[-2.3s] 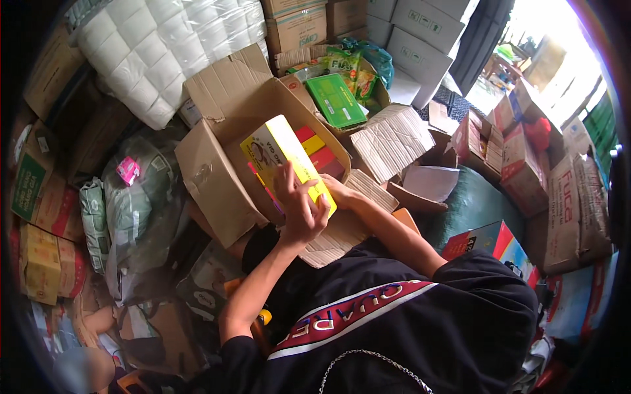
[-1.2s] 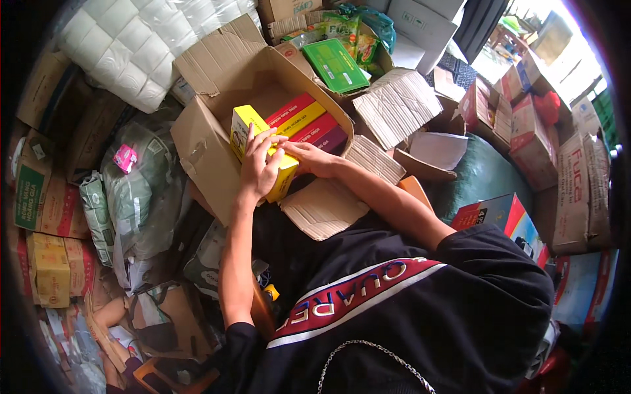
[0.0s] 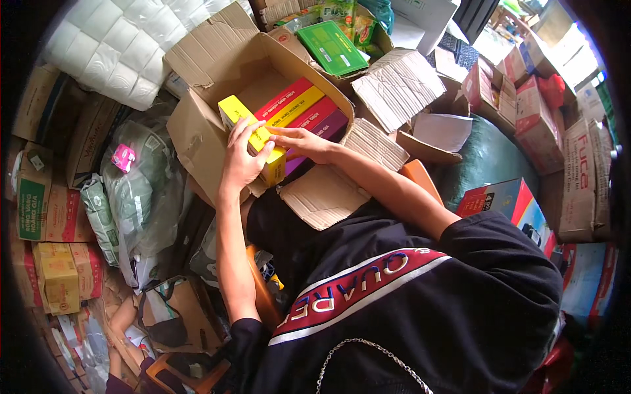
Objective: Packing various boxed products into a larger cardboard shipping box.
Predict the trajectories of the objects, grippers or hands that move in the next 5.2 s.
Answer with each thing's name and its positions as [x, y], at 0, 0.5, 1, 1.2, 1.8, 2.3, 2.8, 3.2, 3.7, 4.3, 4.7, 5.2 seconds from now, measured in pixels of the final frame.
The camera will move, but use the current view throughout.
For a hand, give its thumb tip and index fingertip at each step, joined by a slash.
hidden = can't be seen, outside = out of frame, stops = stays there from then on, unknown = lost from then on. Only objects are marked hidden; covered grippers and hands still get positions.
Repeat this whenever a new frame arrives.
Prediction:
yellow product box: [250, 138] [262, 149] [267, 148] [266, 150] [273, 145] [270, 146] [262, 133] [268, 139] [263, 145] [265, 146] [260, 151] [248, 149]
left hand: [269, 143]/[262, 125] [246, 150]/[234, 143] [247, 147]/[237, 141] [247, 147]/[237, 138] [260, 158]/[240, 138] [267, 171]/[243, 132] [259, 162]/[244, 129] [264, 172]/[256, 146] [267, 170]/[262, 155] [269, 162]/[269, 164] [270, 162]/[269, 163] [270, 171]/[266, 162]
right hand: [274, 137]/[266, 131] [269, 157]/[262, 143] [285, 176]/[268, 155] [293, 169]/[272, 146] [293, 175]/[272, 145] [294, 175]/[271, 145] [298, 169]/[271, 146] [298, 169]/[271, 146] unknown

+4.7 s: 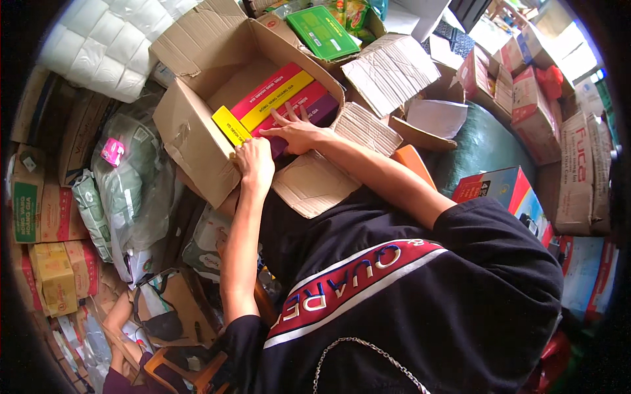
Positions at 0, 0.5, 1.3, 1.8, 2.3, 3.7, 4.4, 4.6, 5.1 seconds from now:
yellow product box: [240, 135] [228, 133] [260, 124] [271, 107] stops
green product box: [322, 33] [322, 33] [319, 28] [319, 8] [267, 94] [285, 98] [279, 102] stops
left hand: [259, 149]/[258, 150] [259, 158]/[255, 149] [265, 164]/[257, 141] [281, 133]/[271, 113] [252, 125]/[258, 113] [294, 153]/[252, 104] [284, 155]/[245, 104] stops
right hand: [288, 155]/[259, 133] [284, 68]/[281, 50] [310, 61]/[338, 28] [321, 33]/[302, 36] [299, 127]/[275, 105] [306, 104]/[276, 110] [307, 103]/[276, 118] stops

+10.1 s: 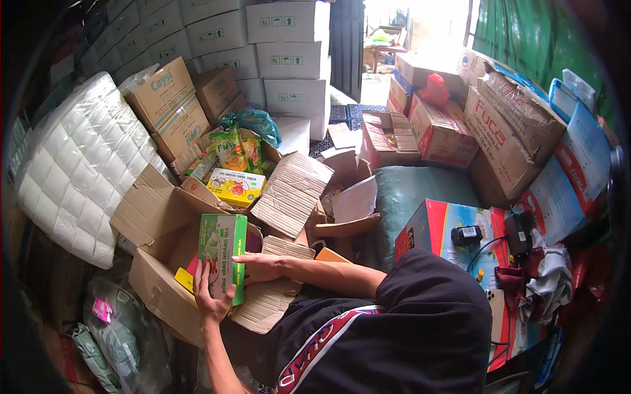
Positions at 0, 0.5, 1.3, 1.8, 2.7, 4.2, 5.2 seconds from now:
green product box: [222, 257] [211, 241] [153, 216] [191, 247] [192, 241] stops
yellow product box: [236, 186] [236, 186] [236, 186] [236, 186] [236, 186] [226, 188] [156, 234]
left hand: [235, 287]/[207, 263] [229, 281]/[207, 265] [246, 283]/[238, 272] [244, 284]/[239, 276] [244, 284]/[237, 276] [240, 290]/[234, 283] [248, 282]/[241, 275]
right hand: [235, 258]/[221, 261] [219, 247]/[209, 246] [179, 223]/[175, 203] [210, 249]/[193, 242] [217, 247]/[212, 241] [247, 184]/[237, 192] [165, 238]/[179, 231]

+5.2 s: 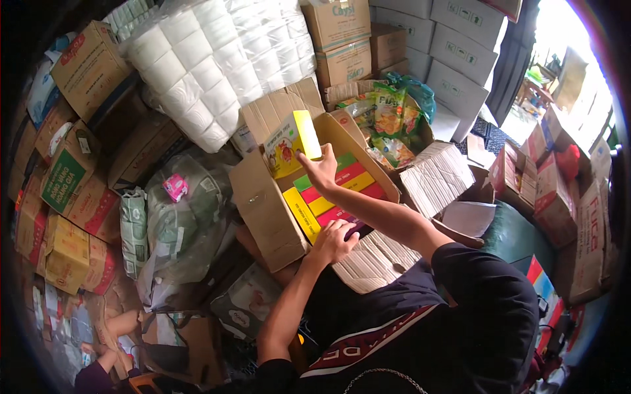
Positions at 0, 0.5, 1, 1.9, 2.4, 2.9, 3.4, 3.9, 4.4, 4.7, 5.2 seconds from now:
yellow product box: [292, 144] [274, 160] [275, 160] [277, 166] stops
left hand: [356, 235]/[352, 225] [357, 233]/[353, 223] [355, 234]/[352, 224] [353, 235]/[350, 225] [351, 237]/[347, 223] [345, 234]/[339, 209] [335, 233]/[333, 204] [340, 237]/[329, 207] [343, 237]/[331, 208] [342, 236]/[331, 205] [344, 222]/[322, 186]
right hand: [298, 153]/[315, 153] [270, 170]/[280, 145] [269, 165]/[279, 141] [292, 174]/[293, 153] [321, 199]/[320, 178] [355, 176]/[351, 168] [359, 184]/[365, 177] [354, 185]/[356, 177] [358, 181]/[358, 174] [376, 171]/[376, 164] [403, 183]/[419, 174]

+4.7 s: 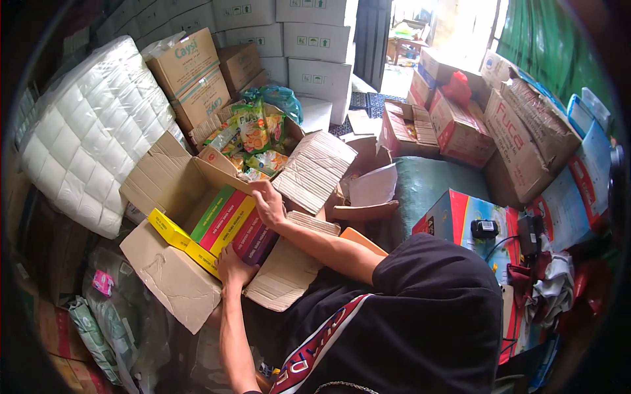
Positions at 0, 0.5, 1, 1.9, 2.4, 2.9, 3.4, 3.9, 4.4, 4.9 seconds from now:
purple and red pair of boxes: [254, 236] [237, 225] [232, 204] [272, 168] [273, 155] stops
yellow and red pair of boxes: [227, 223] [227, 223] [227, 223] [227, 223] [227, 223] [232, 218] [242, 224] [243, 224] [231, 217] [209, 190]
left hand: [255, 264]/[231, 241] [239, 253]/[205, 230] [224, 243]/[205, 229] [280, 258]/[261, 242] [281, 257]/[263, 244] [244, 237]/[219, 224] [238, 258]/[215, 231] [240, 251]/[222, 235] [228, 250]/[199, 231] [208, 241]/[202, 216]
right hand: [253, 191]/[252, 185] [280, 191]/[295, 174] [252, 219]/[239, 221] [285, 163]/[296, 164] [297, 159]/[297, 158] [265, 192]/[258, 192] [255, 215]/[249, 213] [266, 207]/[262, 203] [255, 220]/[278, 193] [247, 235]/[253, 188]

